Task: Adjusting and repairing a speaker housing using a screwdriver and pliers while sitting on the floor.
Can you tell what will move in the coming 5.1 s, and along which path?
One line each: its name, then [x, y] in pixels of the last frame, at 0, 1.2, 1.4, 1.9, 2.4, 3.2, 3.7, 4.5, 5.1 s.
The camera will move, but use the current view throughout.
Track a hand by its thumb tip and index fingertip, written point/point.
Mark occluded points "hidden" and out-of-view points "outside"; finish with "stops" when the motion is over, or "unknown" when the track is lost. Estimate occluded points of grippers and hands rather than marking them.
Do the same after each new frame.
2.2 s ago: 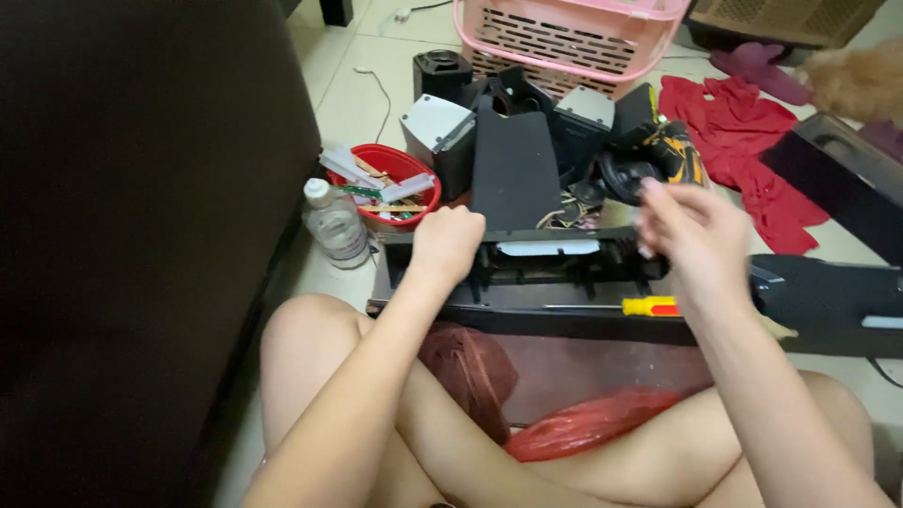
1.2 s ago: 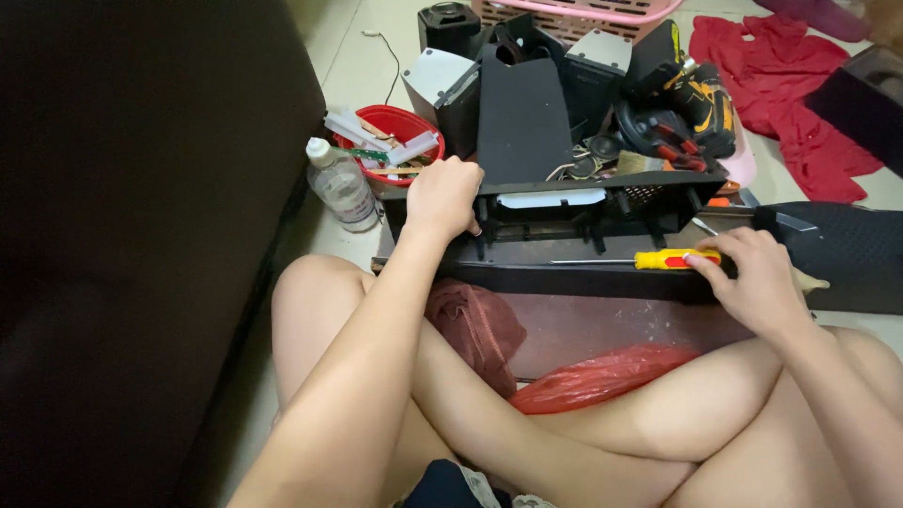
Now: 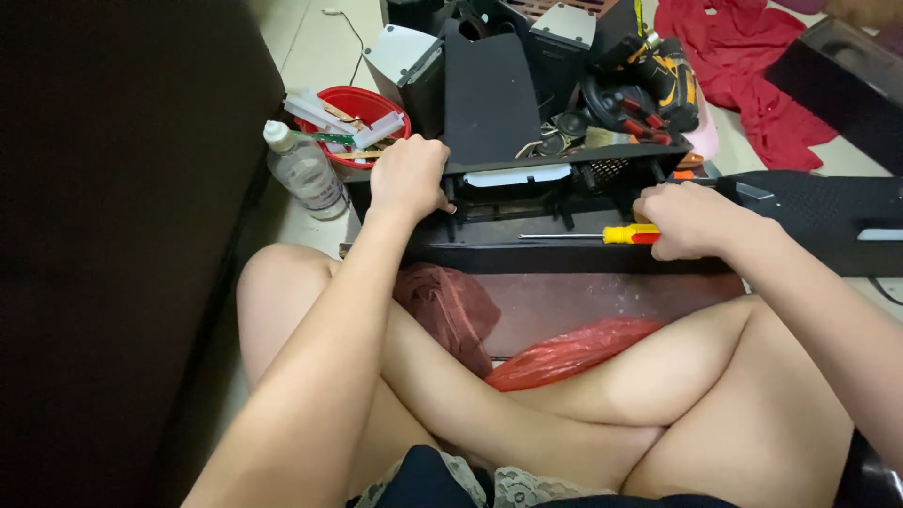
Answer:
black plastic speaker housing: [514, 192] [517, 199] [514, 192] [528, 191] [535, 201] [532, 202] [532, 203] [538, 197] [538, 190]
yellow and red screwdriver: [615, 234] [628, 249] [644, 271] [631, 273] [623, 268] [624, 267] [623, 267] [623, 258] [617, 251]
left hand: [440, 210]/[431, 175] [460, 241]/[450, 176] [501, 240]/[479, 169] [532, 178]/[530, 155] [528, 175]/[537, 160] [529, 173]/[534, 163] [531, 170]/[540, 156] [532, 162]/[544, 153] [535, 167]/[538, 158]
right hand: [663, 244]/[654, 224] [662, 266]/[649, 249] [674, 317]/[662, 306] [650, 282]/[629, 293] [643, 276]/[618, 283] [644, 277]/[619, 280] [652, 274]/[623, 278] [624, 284]/[640, 249] [627, 265]/[616, 256]

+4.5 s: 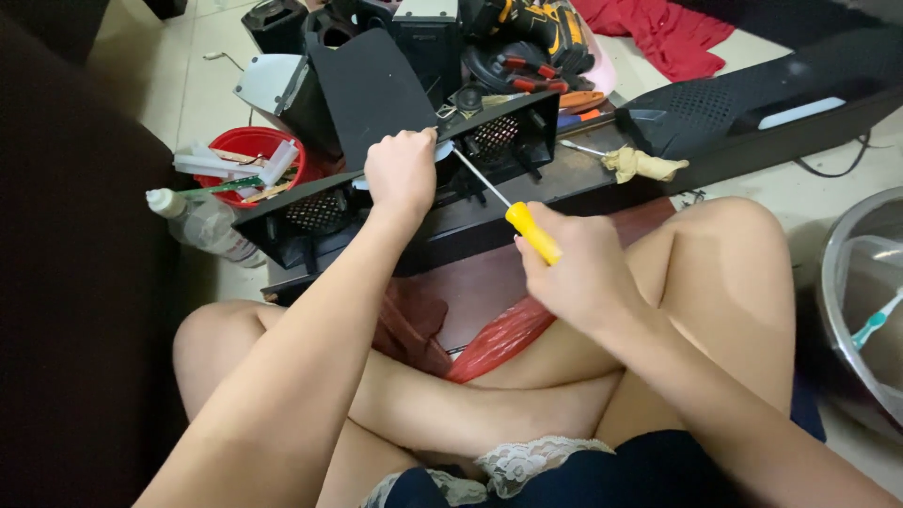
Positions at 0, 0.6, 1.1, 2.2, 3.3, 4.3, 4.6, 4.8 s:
black plastic speaker housing: [437, 178] [437, 170] [433, 174] [425, 170] [429, 171] [343, 192] [412, 201] [415, 198]
yellow and red screwdriver: [519, 217] [511, 214] [514, 203] [510, 176] [497, 200] [507, 208] stops
left hand: [417, 145]/[429, 133] [426, 149]/[426, 138] [417, 146]/[418, 140] [404, 136]/[414, 134] [412, 143]/[415, 131] [447, 181]/[469, 130] [452, 171]/[474, 156] [462, 162]/[464, 159]
right hand: [520, 244]/[527, 204] [515, 225]/[507, 218] [530, 206]/[519, 196] [540, 170]/[510, 183] [498, 235]/[501, 193] [501, 232]/[514, 214] [513, 233]/[524, 203] [504, 219]/[518, 207]

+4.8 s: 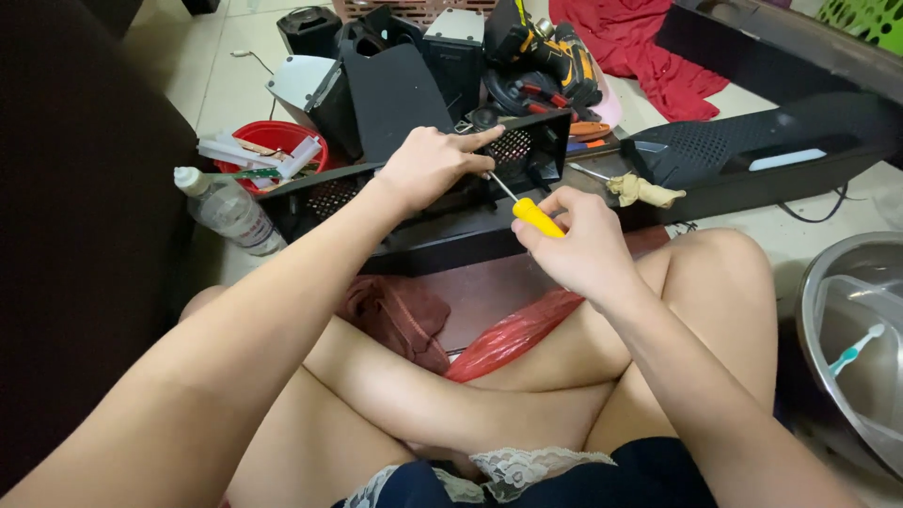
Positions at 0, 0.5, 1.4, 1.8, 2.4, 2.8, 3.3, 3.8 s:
black plastic speaker housing: [437, 200] [437, 194] [441, 193] [440, 195] [440, 196] [382, 183] stops
yellow and red screwdriver: [525, 210] [525, 201] [522, 189] stops
left hand: [485, 172]/[487, 169] [485, 158]/[474, 159] stops
right hand: [524, 224]/[537, 215] [537, 218]/[545, 195] [527, 209]/[542, 182] [540, 193]/[546, 202] [513, 220]/[525, 173] [523, 198]/[545, 168] [509, 192]/[538, 187] [515, 205]/[544, 175]

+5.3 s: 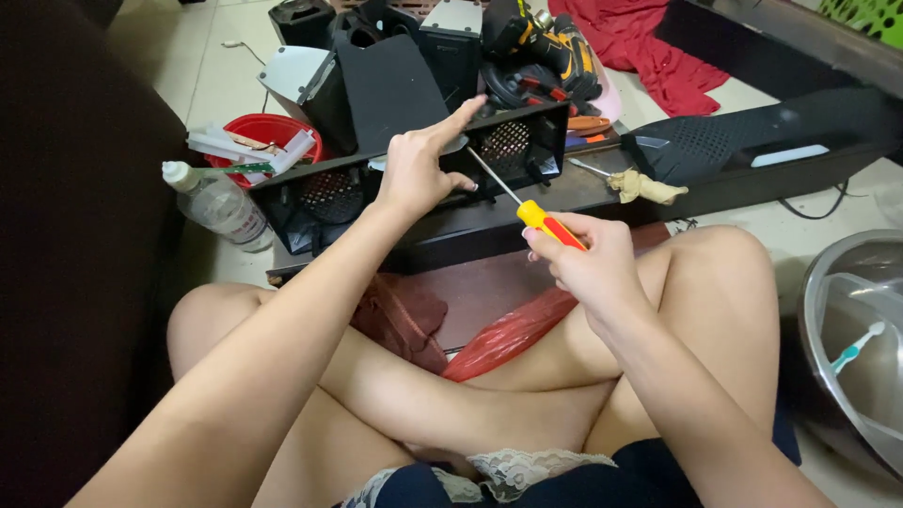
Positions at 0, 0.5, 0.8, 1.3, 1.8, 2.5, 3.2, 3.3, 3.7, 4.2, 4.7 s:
black plastic speaker housing: [375, 181] [438, 185] [445, 190] [452, 200] [454, 202] [451, 204] [426, 170] [431, 155] [450, 189] stops
yellow and red screwdriver: [532, 214] [584, 229] [607, 225] [615, 229] [615, 234] [618, 235] [638, 229] [626, 231] [613, 243] [582, 239] [580, 243]
left hand: [475, 190]/[486, 94] [463, 160]/[468, 126] [460, 150]/[470, 121] [468, 169]/[475, 145] [476, 170]/[481, 159] [467, 175]/[463, 171] [434, 158]/[425, 122] [428, 140]/[422, 116] [435, 171]/[437, 160] [431, 175]/[439, 162] [434, 180]/[439, 167]
right hand: [529, 233]/[535, 220] [584, 255]/[594, 236] [598, 256]/[604, 236] [590, 261]/[605, 243] [585, 265]/[603, 247] [584, 267]/[603, 249] [624, 250]/[610, 250] [606, 256]/[592, 249] [566, 270]/[547, 272] [532, 270]/[516, 258] [537, 281]/[516, 266]

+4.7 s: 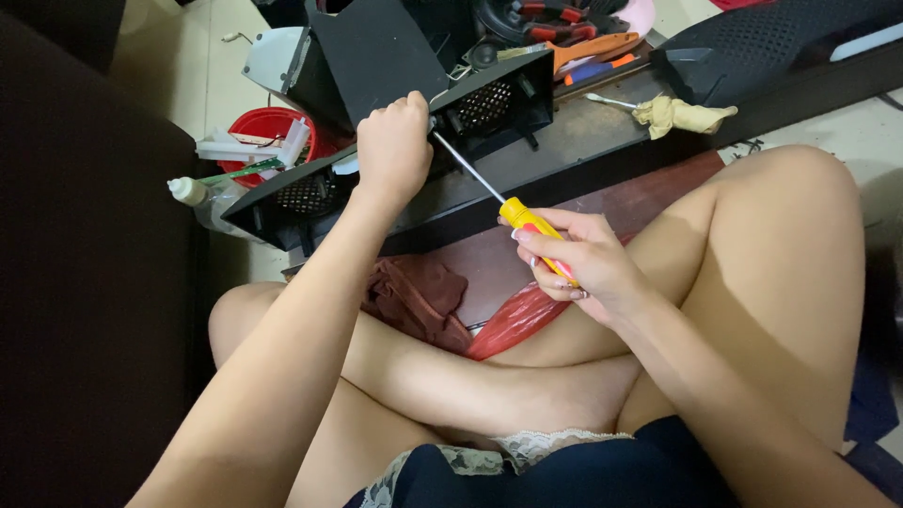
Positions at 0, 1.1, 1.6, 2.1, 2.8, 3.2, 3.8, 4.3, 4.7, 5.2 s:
black plastic speaker housing: [432, 147] [424, 139] [351, 168] [350, 165] [351, 166] [353, 166] [376, 151] [372, 154] [378, 154] [376, 143]
yellow and red screwdriver: [515, 213] [562, 135] [541, 135] [541, 135] [541, 135] [541, 135] [541, 135] [541, 135] [546, 143] [606, 127]
left hand: [411, 137]/[412, 122] [404, 121]/[405, 110] [403, 108]/[404, 105] [414, 113]/[404, 105] [419, 114]/[405, 107] [414, 119]/[404, 105] [355, 197]/[309, 133] [293, 213]/[265, 183] [302, 189]/[299, 164] [285, 190]/[279, 164]
right hand: [524, 240]/[503, 224] [527, 130]/[531, 128] [428, 113]/[425, 119] [439, 120]/[427, 118] [431, 117]/[429, 125] [447, 123]/[441, 124] [356, 73]/[363, 60] [265, 55]/[271, 42] [625, 127]/[609, 110] [633, 138]/[641, 108]

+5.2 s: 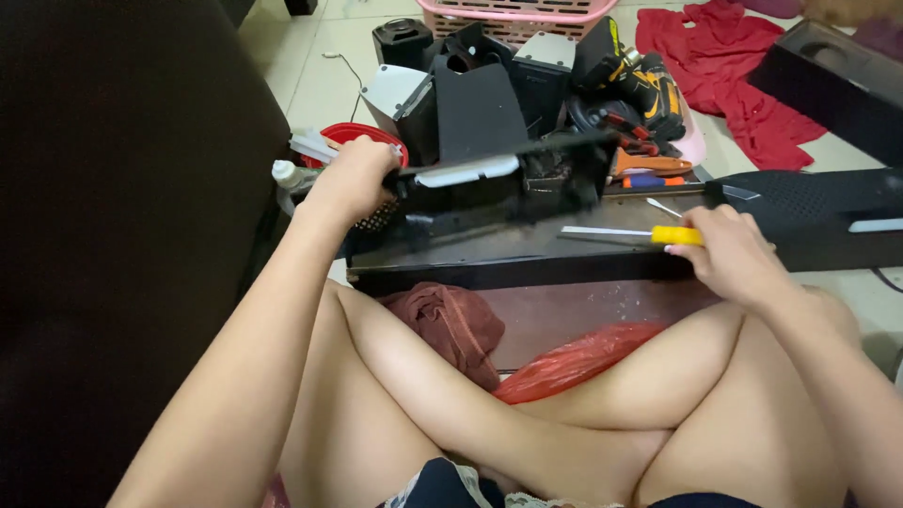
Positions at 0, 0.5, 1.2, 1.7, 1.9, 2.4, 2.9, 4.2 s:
black plastic speaker housing: [473, 190] [489, 175] [488, 178] [494, 185] [496, 175] stops
yellow and red screwdriver: [663, 236] [556, 283] [529, 270] [527, 276] [528, 273] [501, 262] stops
left hand: [381, 204]/[385, 181] [411, 173]/[421, 179] [415, 178]/[421, 183] [418, 181]/[424, 187] [411, 181]/[420, 173] [407, 180]/[420, 169] [406, 182]/[421, 164] [405, 180]/[415, 172]
right hand: [677, 251]/[687, 231] [563, 294]/[546, 284] [533, 278]/[519, 270] [533, 280]/[517, 271] [539, 282]/[513, 274] [515, 267]/[494, 267] [516, 263]/[495, 263] [516, 258]/[497, 260]

